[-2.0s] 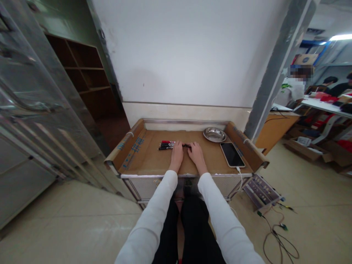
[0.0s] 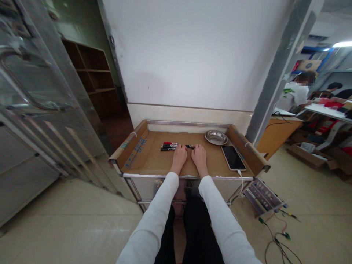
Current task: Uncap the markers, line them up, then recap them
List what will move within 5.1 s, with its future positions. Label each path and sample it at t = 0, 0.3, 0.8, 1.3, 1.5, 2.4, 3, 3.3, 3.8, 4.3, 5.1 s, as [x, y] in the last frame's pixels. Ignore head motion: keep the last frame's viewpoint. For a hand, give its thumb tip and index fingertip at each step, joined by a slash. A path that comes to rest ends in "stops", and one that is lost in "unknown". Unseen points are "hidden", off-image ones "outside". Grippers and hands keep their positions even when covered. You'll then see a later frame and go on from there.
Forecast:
black marker: [168, 150] [168, 150] [168, 150] [171, 149] [187, 149] [187, 146] [188, 147] stops
left hand: [184, 149]/[186, 150] [185, 150]/[187, 149] [184, 149]/[186, 148] [179, 150]/[179, 146] [185, 152]/[187, 146] [184, 148]/[186, 140] [183, 144]/[184, 142] [178, 144]/[180, 142] [188, 151]/[190, 150] [182, 148]/[184, 147] [186, 149]/[186, 149]
right hand: [195, 150]/[194, 149] [194, 151]/[193, 148] [193, 151]/[192, 148] [194, 150]/[191, 147] [193, 151]/[190, 148] [192, 149]/[189, 148] [190, 150]/[188, 149] [190, 149]/[188, 150] [193, 147]/[191, 147] [190, 150]/[186, 147] [196, 148]/[192, 146]

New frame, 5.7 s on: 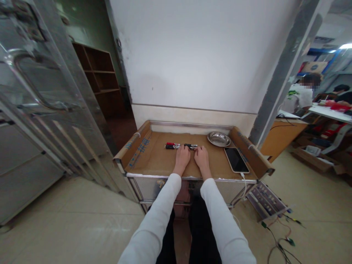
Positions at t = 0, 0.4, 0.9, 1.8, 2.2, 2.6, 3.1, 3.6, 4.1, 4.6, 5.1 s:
black marker: [172, 148] [172, 148] [174, 148] [190, 148] [189, 148] [190, 151] [189, 151] [189, 153] [190, 151] stops
left hand: [188, 151]/[189, 151] [180, 151]/[177, 145] [177, 150]/[177, 147] [191, 148]/[189, 145] [188, 146]/[186, 144] [182, 144]/[183, 143] [179, 145]/[180, 145] [178, 144]/[178, 145] [186, 148]/[186, 149] [186, 148]/[187, 149] [192, 154]/[192, 154]
right hand: [198, 151]/[195, 151] [197, 151]/[193, 152] [197, 152]/[194, 148] [192, 154]/[192, 152] [193, 154]/[192, 153] [192, 153]/[192, 153] [192, 153]/[190, 152] [191, 153]/[191, 154] [196, 149]/[196, 149] [193, 151]/[192, 150] [197, 153]/[194, 148]

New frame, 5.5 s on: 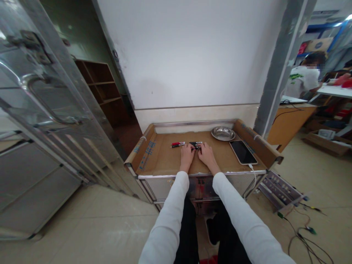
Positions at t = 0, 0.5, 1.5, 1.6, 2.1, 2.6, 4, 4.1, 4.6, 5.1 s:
black marker: [178, 146] [178, 146] [178, 146] [178, 146] [178, 146] [179, 148] [190, 146] [190, 146] [197, 148] [196, 149]
left hand: [194, 150]/[193, 149] [194, 150]/[194, 150] [192, 149]/[192, 147] [192, 149]/[192, 147] [184, 149]/[183, 142] [182, 149]/[182, 148] [186, 143]/[184, 140] [185, 144]/[184, 141] [194, 151]/[196, 148] [193, 151]/[194, 148]

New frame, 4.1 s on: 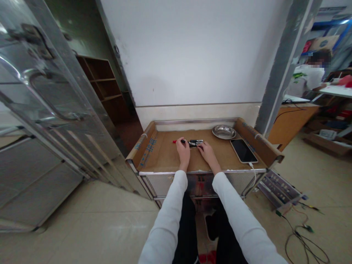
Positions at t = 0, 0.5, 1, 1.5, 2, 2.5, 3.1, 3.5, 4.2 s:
black marker: [191, 144] [198, 146] stops
left hand: [186, 141]/[184, 139] [195, 148]/[196, 146] [194, 149]/[194, 146] [193, 149]/[193, 146] [181, 143]/[184, 142] [189, 150]/[190, 146] [191, 147]/[194, 145] [194, 149]/[197, 148] [194, 150]/[197, 149]

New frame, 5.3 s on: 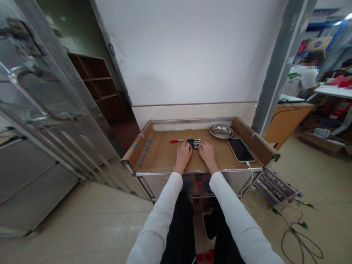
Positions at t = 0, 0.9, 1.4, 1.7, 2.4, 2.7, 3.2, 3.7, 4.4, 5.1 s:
red marker: [177, 141] [177, 141] [177, 141] [178, 142] [194, 144] [193, 144] [193, 143] [192, 144] [194, 148] [194, 147]
left hand: [190, 148]/[191, 149] [191, 147]/[192, 147] [181, 143]/[181, 140] [179, 144]/[178, 142] [194, 145]/[194, 138] [194, 144]/[190, 137] [193, 143]/[190, 137] [183, 138]/[181, 137] [194, 149]/[191, 149] [192, 146]/[192, 146]
right hand: [201, 146]/[199, 148] [201, 147]/[199, 148] [202, 147]/[198, 148] [201, 147]/[198, 148] [198, 146]/[197, 145] [196, 148]/[194, 147] [196, 149]/[193, 147] [196, 147]/[193, 146] [201, 142]/[200, 138] [197, 147]/[194, 146]

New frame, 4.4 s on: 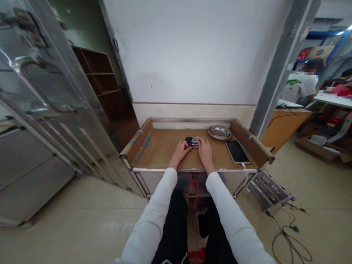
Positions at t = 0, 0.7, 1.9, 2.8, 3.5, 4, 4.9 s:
left hand: [192, 148]/[188, 148] [190, 146]/[190, 146] [188, 147]/[188, 147] [179, 142]/[180, 141] [180, 143]/[180, 141] [180, 144]/[180, 142] [190, 147]/[192, 147]
right hand: [199, 142]/[198, 138] [194, 146]/[192, 145] [197, 146]/[196, 146] [201, 147]/[201, 144] [201, 147]/[201, 146] [202, 146]/[202, 143] [196, 147]/[197, 146]

